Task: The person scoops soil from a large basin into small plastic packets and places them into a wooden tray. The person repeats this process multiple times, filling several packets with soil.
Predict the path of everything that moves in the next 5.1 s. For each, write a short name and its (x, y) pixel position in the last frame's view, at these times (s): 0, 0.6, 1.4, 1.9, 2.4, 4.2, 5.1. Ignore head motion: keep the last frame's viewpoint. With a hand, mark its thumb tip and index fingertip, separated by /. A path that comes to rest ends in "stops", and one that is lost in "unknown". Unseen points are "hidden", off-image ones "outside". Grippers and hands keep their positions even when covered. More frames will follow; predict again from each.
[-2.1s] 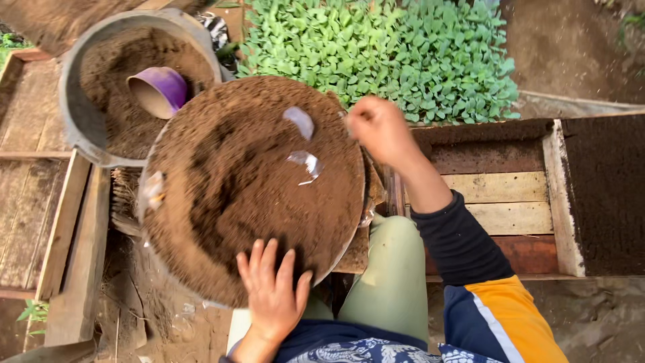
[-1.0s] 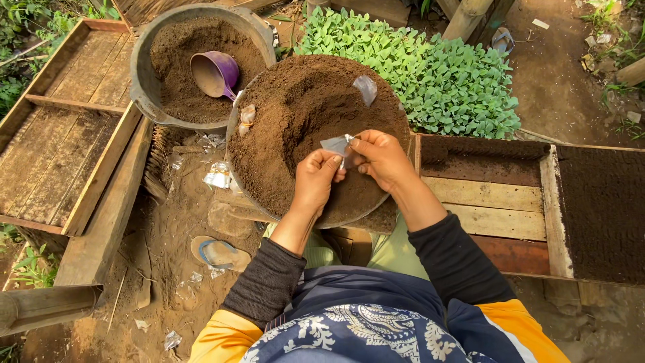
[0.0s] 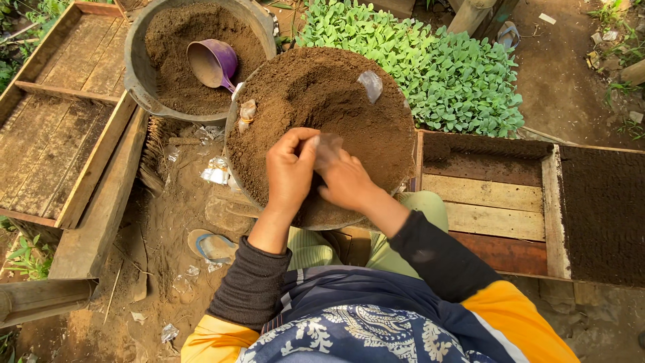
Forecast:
small clear plastic packet: (324, 147) (330, 148) (346, 152) (324, 152) (330, 155) (457, 145) hidden
left hand: (315, 144)/(320, 139) (323, 152)/(328, 142) (342, 162)/(355, 151) (303, 129)/(322, 141) (295, 137)/(322, 150) unknown
right hand: (314, 195)/(316, 175) (350, 101)/(350, 93) (366, 168)/(353, 164) (354, 167)/(365, 160) (347, 116)/(354, 103) (455, 147)/(456, 145) (380, 101)/(381, 109)

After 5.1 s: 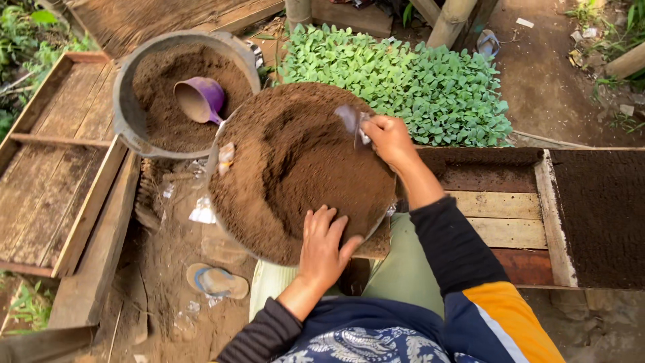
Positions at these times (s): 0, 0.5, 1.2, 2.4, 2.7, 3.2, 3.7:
small clear plastic packet: (361, 128) (331, 191) (319, 190) (328, 187) (329, 184) (313, 192) (309, 188)
left hand: (359, 242)/(345, 220) (332, 200)/(334, 204) (314, 196)/(318, 193) (323, 193)/(322, 180) (327, 191)/(334, 181) (296, 166)/(317, 179) (286, 166)/(310, 174)
right hand: (363, 131)/(365, 138) (347, 189)/(346, 184) (327, 191)/(322, 186) (336, 159)/(336, 142) (346, 185)/(335, 176) (331, 203)/(329, 183) (322, 168)/(325, 153)

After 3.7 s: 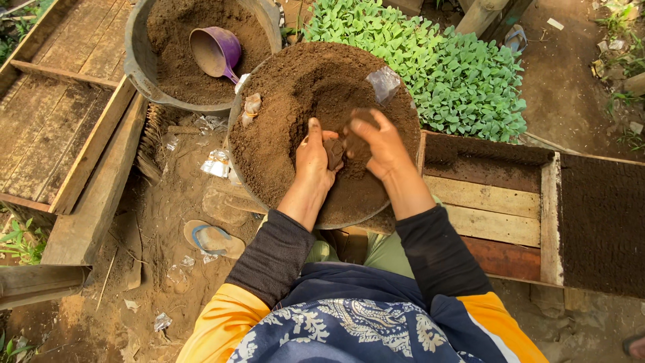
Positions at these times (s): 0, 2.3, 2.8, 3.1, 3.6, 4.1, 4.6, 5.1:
small clear plastic packet: (334, 152) (470, 145) hidden hidden hidden hidden hidden hidden
small clear plastic packet: hidden hidden (386, 80) (379, 95) (342, 157) (347, 171) (312, 146) (323, 156)
left hand: (314, 126)/(337, 139) (345, 218)/(328, 199) (370, 206)/(358, 187) (361, 198)/(353, 183) (342, 169)/(343, 176) (343, 175)/(346, 175) (300, 141)/(300, 138) (316, 152)/(324, 140)
right hand: (351, 133)/(355, 118) (471, 151)/(476, 146) (396, 78)/(388, 84) (394, 94)/(395, 96) (367, 158)/(370, 154) (361, 178)/(353, 169) (330, 164)/(330, 146) (354, 100)/(354, 93)

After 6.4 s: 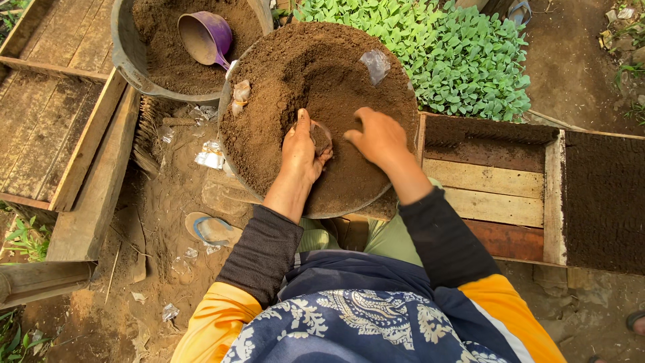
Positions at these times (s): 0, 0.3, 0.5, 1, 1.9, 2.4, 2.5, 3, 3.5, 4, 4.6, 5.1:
small clear plastic packet: (321, 138) (324, 144) (332, 146) (336, 144) (479, 139) (475, 127) hidden hidden hidden hidden hidden hidden
small clear plastic packet: hidden hidden hidden hidden hidden hidden hidden (373, 64) (352, 138) (334, 151) (316, 128) (333, 138)
left hand: (297, 114)/(323, 134) (308, 113)/(316, 131) (298, 125)/(330, 134) (302, 112)/(329, 127) (340, 206)/(323, 188) unknown
right hand: (347, 141)/(353, 125) (332, 154)/(329, 136) (351, 95)/(361, 84) (348, 121)/(354, 107) (476, 143)/(481, 143) (474, 131)/(473, 128) (476, 112)/(474, 105) (383, 65)/(384, 70) (375, 138)/(378, 139) (347, 168)/(345, 153) (329, 117)/(341, 100) (345, 79)/(348, 74)

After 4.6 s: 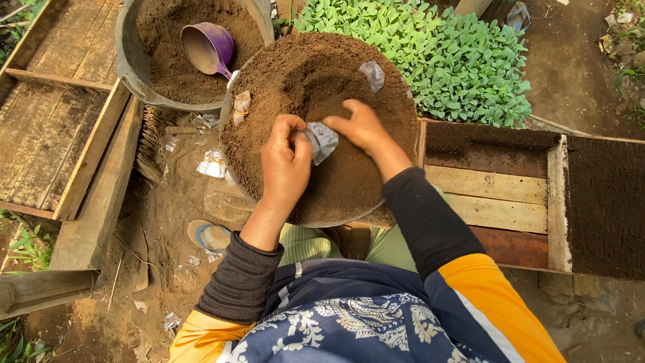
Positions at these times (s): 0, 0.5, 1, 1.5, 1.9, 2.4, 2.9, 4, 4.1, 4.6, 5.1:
small clear plastic packet: (319, 141) (336, 150) (341, 150) (337, 159) (323, 154) (333, 150) (341, 139) (474, 144) (480, 136) hidden hidden
small clear plastic packet: hidden hidden hidden hidden hidden hidden hidden hidden hidden (371, 73) (365, 122)
left hand: (299, 141)/(306, 130) (324, 149)/(331, 141) (343, 156)/(344, 141) (324, 130)/(330, 126) (310, 118)/(322, 136) (298, 133)/(332, 142) (301, 123)/(320, 135) (338, 205)/(322, 188) (339, 208)/(322, 191) (359, 195)/(347, 177) (348, 176)/(343, 163)
right hand: (332, 128)/(343, 111) (347, 93)/(350, 86) (356, 127)/(352, 108) (349, 168)/(344, 159) (323, 177)/(324, 159) (346, 98)/(358, 84) (338, 149)/(354, 130) (474, 147)/(474, 145) (477, 139)/(478, 137) (380, 77)/(376, 73) (377, 129)/(380, 132)

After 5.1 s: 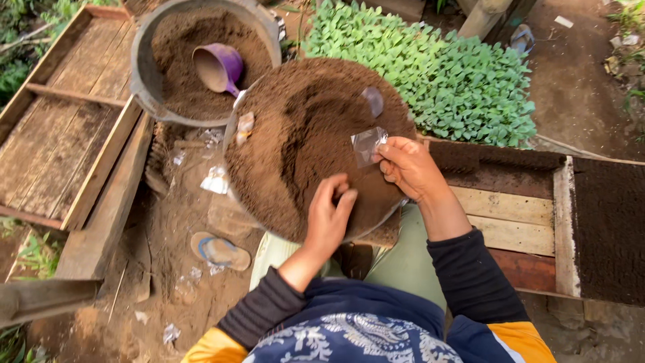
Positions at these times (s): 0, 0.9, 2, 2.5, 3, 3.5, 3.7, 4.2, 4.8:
small clear plastic packet: (368, 145) (354, 189) (339, 174) (338, 168) (316, 169) (317, 170) (315, 169) (331, 167) (440, 139)
left hand: (351, 198)/(346, 184) (346, 194)/(347, 182) (335, 182)/(337, 173) (337, 182)/(349, 166) (297, 142)/(319, 157) (290, 142)/(314, 156) (276, 149)/(312, 159) (296, 155)/(326, 163) (351, 189)/(345, 183)
right hand: (380, 152)/(383, 155) (349, 193)/(346, 192) (351, 132)/(372, 122) (365, 182)/(351, 174) (366, 147)/(357, 135) (335, 146)/(338, 136) (323, 163)/(326, 145) (330, 138)/(338, 121) (437, 148)/(446, 143)

